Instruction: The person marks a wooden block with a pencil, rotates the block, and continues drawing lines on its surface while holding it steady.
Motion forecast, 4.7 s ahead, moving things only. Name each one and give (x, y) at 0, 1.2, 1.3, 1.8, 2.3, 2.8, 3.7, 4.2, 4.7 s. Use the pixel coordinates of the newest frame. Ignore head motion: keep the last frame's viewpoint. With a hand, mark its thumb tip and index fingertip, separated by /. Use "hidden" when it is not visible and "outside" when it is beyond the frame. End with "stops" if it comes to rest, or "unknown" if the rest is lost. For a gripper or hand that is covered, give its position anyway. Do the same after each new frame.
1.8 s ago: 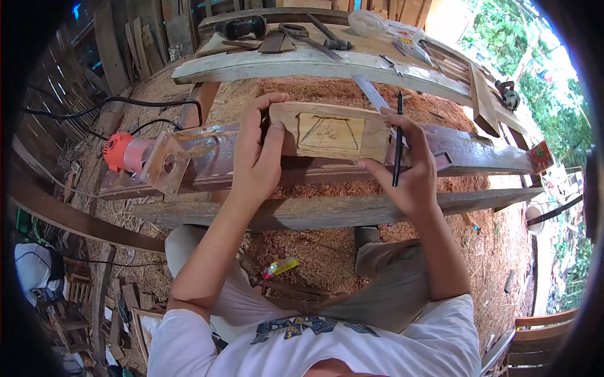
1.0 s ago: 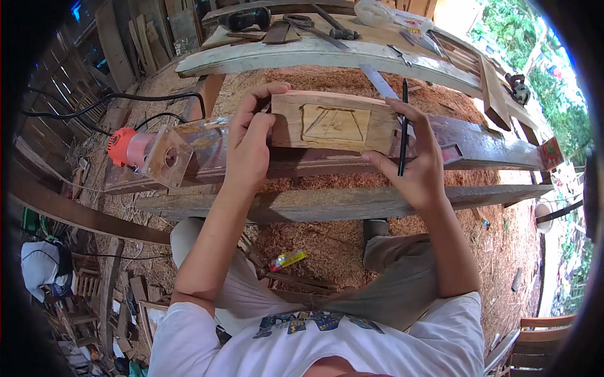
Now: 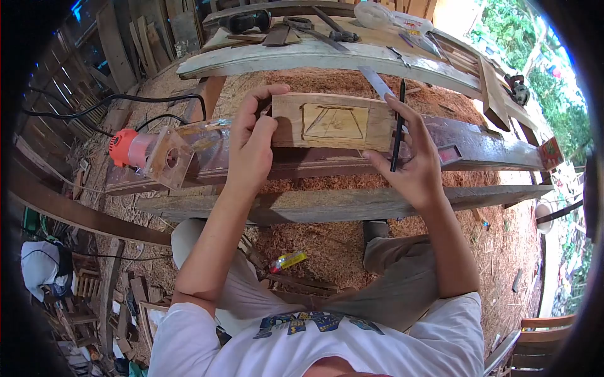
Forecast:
black pencil: (398, 127) (412, 155) (414, 159) (386, 153) (376, 146) (385, 148) (378, 128) (376, 130) (373, 132)
left hand: (274, 117)/(283, 87) (282, 106)/(289, 102) (279, 104)/(289, 102) (278, 104)/(288, 101) (278, 104)/(288, 101) (280, 108)/(281, 113) (290, 113)/(299, 100) stops
right hand: (367, 151)/(391, 99) (402, 140)/(402, 114) (399, 143)/(398, 122) (363, 143)/(370, 132) (350, 137)/(362, 132) (357, 135)/(370, 130) (357, 113)/(366, 115) (354, 113)/(364, 116) (352, 115)/(362, 117)

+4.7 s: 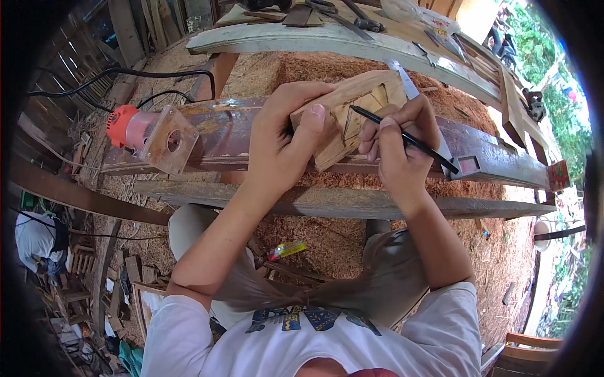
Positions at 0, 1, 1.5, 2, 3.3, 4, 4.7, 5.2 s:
black pencil: (406, 136) (415, 127) (408, 127) (410, 126) (404, 138) (403, 143) (403, 142) (409, 126)
left hand: (314, 104)/(327, 87) (300, 91)/(328, 91) stops
right hand: (385, 114)/(395, 117) (391, 113)/(402, 112) (375, 117)/(388, 117) (373, 116)/(387, 118) (365, 139)/(378, 135) (365, 141)/(381, 138) (364, 137)/(378, 135) (371, 118)/(385, 121)

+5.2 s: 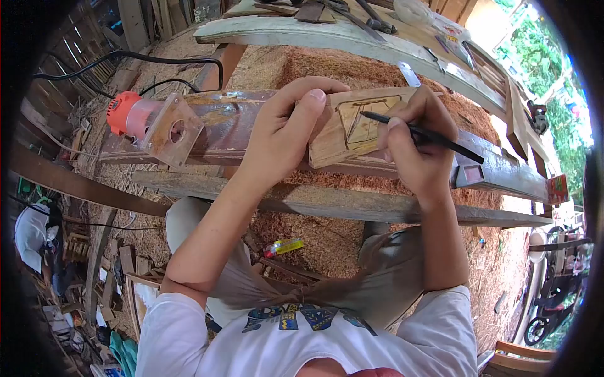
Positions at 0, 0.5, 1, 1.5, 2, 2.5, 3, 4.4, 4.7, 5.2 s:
black pencil: (424, 133) (425, 130) (419, 141) (425, 131) (423, 130) (422, 138) (419, 145) (416, 153) (420, 146) (417, 151)
right hand: (386, 122)/(400, 126) (385, 125)/(399, 126) (383, 127)/(396, 130) (383, 123)/(398, 128) (385, 116)/(398, 121) (382, 127)/(398, 132) (382, 135)/(397, 137) (378, 147)/(393, 147) (381, 140)/(397, 140) (381, 139)/(395, 141)

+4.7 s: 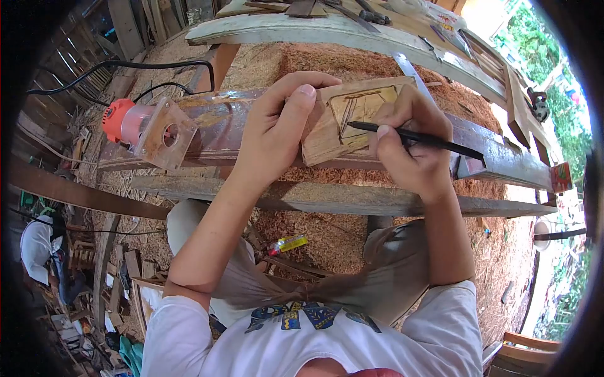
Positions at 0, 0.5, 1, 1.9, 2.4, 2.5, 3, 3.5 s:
wooden block with rectangular recess: (359, 117) (359, 116) (361, 116) (357, 106) (360, 109) (361, 112) (370, 108) (353, 112)
black pencil: (417, 137) (414, 142) (422, 126) (469, 119) (465, 115) (465, 118) (456, 126) (480, 111)
left hand: (310, 85)/(332, 86) (309, 85)/(331, 84) (309, 87)/(330, 88) (306, 78)/(318, 76) (316, 90)/(319, 75) (317, 91)/(320, 75) (305, 74)/(313, 68) (278, 71)/(299, 71)
right hand: (376, 133)/(392, 131) (376, 131)/(390, 133) (383, 112)/(396, 114) (434, 94)/(437, 98) (445, 100)/(442, 83) (446, 100)/(441, 81) (447, 111)/(443, 86) (443, 115)/(443, 106)

